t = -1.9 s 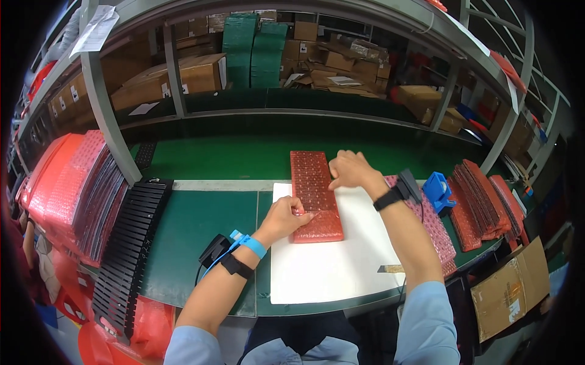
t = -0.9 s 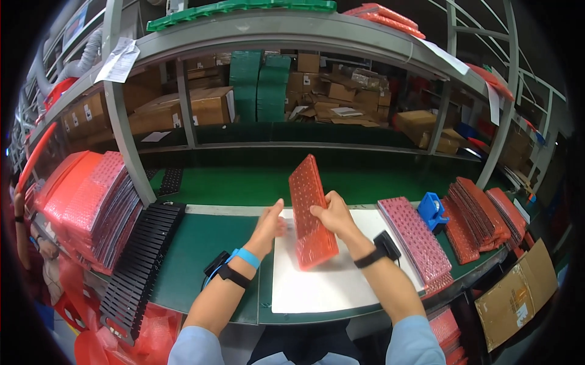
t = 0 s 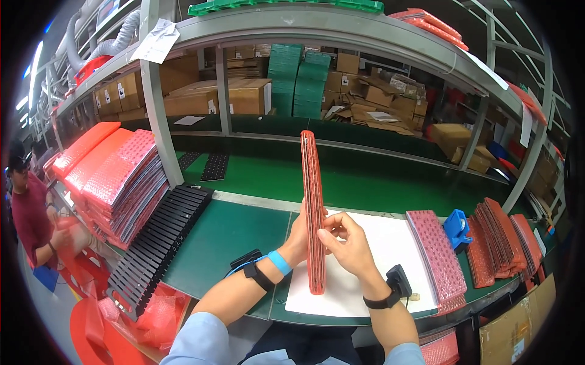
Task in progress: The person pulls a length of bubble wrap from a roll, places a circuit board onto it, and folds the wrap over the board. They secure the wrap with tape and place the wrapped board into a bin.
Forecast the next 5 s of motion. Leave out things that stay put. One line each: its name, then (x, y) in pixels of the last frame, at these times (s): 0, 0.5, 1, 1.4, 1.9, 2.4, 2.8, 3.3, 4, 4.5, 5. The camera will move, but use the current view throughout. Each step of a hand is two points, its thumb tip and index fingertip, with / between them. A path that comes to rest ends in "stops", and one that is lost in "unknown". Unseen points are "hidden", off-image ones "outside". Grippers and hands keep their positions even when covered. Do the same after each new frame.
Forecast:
red bubble-wrapped bundle of boards: (313, 213) (317, 212) (318, 208) (335, 208) (490, 216) (499, 231) stops
black circuit board: (216, 166) (216, 166) (216, 166) (216, 166) (216, 166) (216, 166) (275, 168) (274, 166) (213, 241) stops
left hand: (305, 197)/(325, 214) (304, 196)/(327, 212) (305, 195)/(325, 211) (318, 204)/(337, 201) (296, 210)/(302, 203) (241, 174)/(233, 166) (282, 182)/(261, 168) (277, 176)/(252, 163) (198, 277)/(183, 249) (220, 276)/(214, 247) (268, 279)/(269, 261)
right hand: (317, 232)/(323, 225) (322, 231)/(329, 223) (328, 229)/(332, 220) (347, 235)/(354, 214) (498, 243)/(503, 233) (480, 255)/(489, 247) outside (328, 360)/(322, 343) (331, 343)/(338, 320) (374, 327)/(382, 320) (388, 327)/(391, 320)

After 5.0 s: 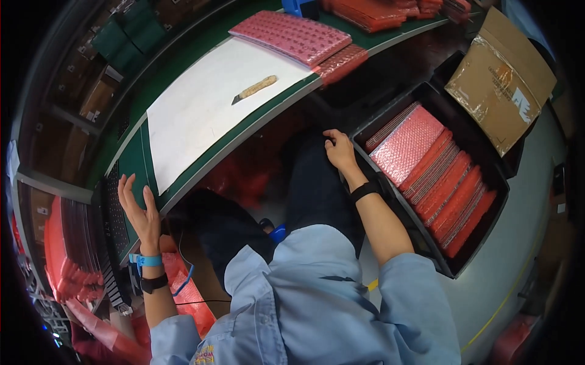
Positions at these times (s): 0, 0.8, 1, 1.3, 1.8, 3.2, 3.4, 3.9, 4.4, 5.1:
long red bubble wrap strip: hidden hidden hidden hidden hidden (290, 171) (295, 174) (334, 115) (141, 182) (153, 156)
left hand: (144, 188)/(133, 175) (127, 212)/(121, 202) (130, 213)/(124, 202) (125, 220)/(119, 209) (100, 276)/(96, 266) (261, 230)/(279, 222) (246, 229)/(256, 224) (261, 224)/(263, 221) (109, 231)/(127, 179) (129, 145)/(127, 129)
right hand: (329, 140)/(327, 130) (324, 138)/(321, 131) (328, 140)/(324, 134) (325, 136)/(323, 131) (332, 133)/(334, 121) (326, 118)/(304, 117) (343, 116)/(328, 106) outside (154, 170)/(130, 180) (165, 139)/(173, 142)

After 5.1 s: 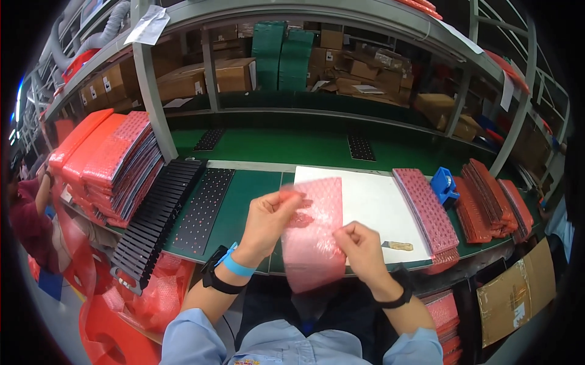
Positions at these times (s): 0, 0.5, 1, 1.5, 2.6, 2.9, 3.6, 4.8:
black circuit board: (361, 147) (366, 140) (370, 140) (328, 187) (318, 195) (325, 196) (326, 204) (334, 169)
long red bubble wrap strip: (313, 233) (331, 211) (327, 205) (315, 212) (328, 249) (340, 253) (341, 277) (336, 240)
left hand: (303, 206)/(303, 186) (329, 265)/(335, 245) (327, 270)/(331, 249) (332, 264)/(331, 245) (325, 272)/(322, 257) (336, 265)/(335, 245) unknown
right hand: (334, 233)/(334, 237) (361, 147)/(370, 146) (366, 150)/(378, 144) (328, 210)/(344, 194) (318, 204)/(333, 190) (335, 153)/(337, 147) (328, 164)/(331, 164) (341, 116)/(339, 114)

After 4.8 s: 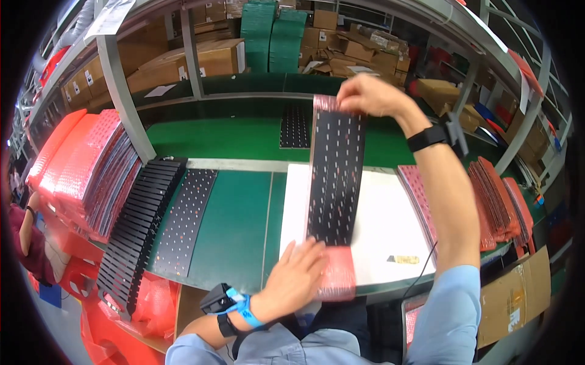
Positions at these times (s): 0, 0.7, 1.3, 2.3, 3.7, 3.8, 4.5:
black circuit board: (335, 178) (326, 232) (325, 226) hidden hidden hidden hidden
black circuit board: (294, 128) (294, 128) (317, 128) (313, 231) (327, 210) (330, 202) (323, 218)
long red bubble wrap strip: (335, 258) (326, 241) (330, 241) (325, 285) (348, 283) (348, 279) (324, 230)
left hand: (325, 278)/(329, 258) (332, 318)/(344, 310) (325, 307)/(330, 292) (302, 297)/(309, 295) (336, 291)/(341, 279) (338, 290)/(343, 278) (328, 313)/(341, 300)
right hand: (342, 108)/(340, 106) (335, 285)/(334, 279) (320, 139)/(327, 126) (316, 250)/(335, 228) (326, 164)/(322, 149) (330, 152)/(326, 136) (321, 264)/(327, 252)

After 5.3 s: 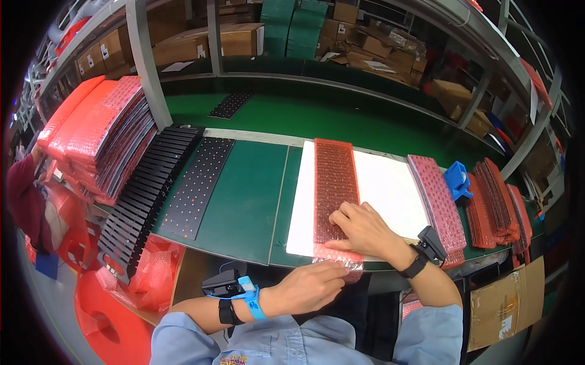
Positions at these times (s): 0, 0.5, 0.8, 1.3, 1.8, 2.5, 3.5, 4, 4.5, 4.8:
black circuit board: (229, 105) (229, 105) (269, 89) (289, 76) (352, 162) (338, 196) (340, 183) (357, 160) (349, 172) (339, 190)
long red bubble wrap strip: (335, 206) (331, 210) (334, 221) (334, 221) (334, 221) (334, 221) (341, 263) (339, 257) (333, 214) (331, 207)
left hand: (339, 291)/(343, 280) (264, 122)/(251, 105) (255, 123)/(232, 105) (269, 102)/(258, 110) (311, 163)/(346, 180) (326, 205)/(320, 201) (324, 253)/(342, 239) (324, 250)/(340, 236) (333, 263)/(344, 251) (322, 288)/(339, 280)
right hand: (329, 247)/(336, 222) (338, 254)/(342, 232) (387, 254)/(393, 237) (385, 217)/(390, 206) (356, 159)/(351, 150) (357, 190)/(358, 177) (334, 147)/(334, 139) (348, 124)/(340, 113) (368, 194)/(363, 190) (338, 237)/(335, 227)

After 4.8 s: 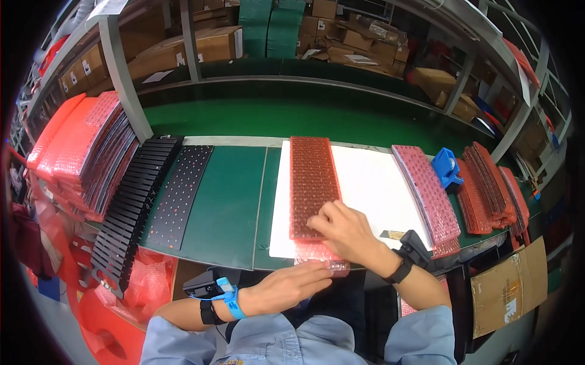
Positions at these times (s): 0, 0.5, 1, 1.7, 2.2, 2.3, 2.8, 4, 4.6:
black circuit board: (313, 187) (319, 184) (317, 166) (317, 166) (318, 165) (318, 165) (320, 164) (318, 154) (317, 156)
long red bubble wrap strip: (314, 204) (320, 192) (318, 189) (317, 191) (316, 192) (317, 191) (321, 188) (317, 188) (316, 195)
left hand: (312, 288)/(328, 278) (320, 238)/(330, 222) (313, 215)/(325, 198) (313, 214)/(319, 198) unknown
right hand: (324, 234)/(319, 225) (326, 289)/(321, 268) (299, 271)/(300, 232) (297, 274)/(299, 235) (297, 273)/(300, 233) (297, 273)/(300, 233) (298, 272)/(300, 233) (292, 287)/(293, 240) (346, 177)/(342, 170)

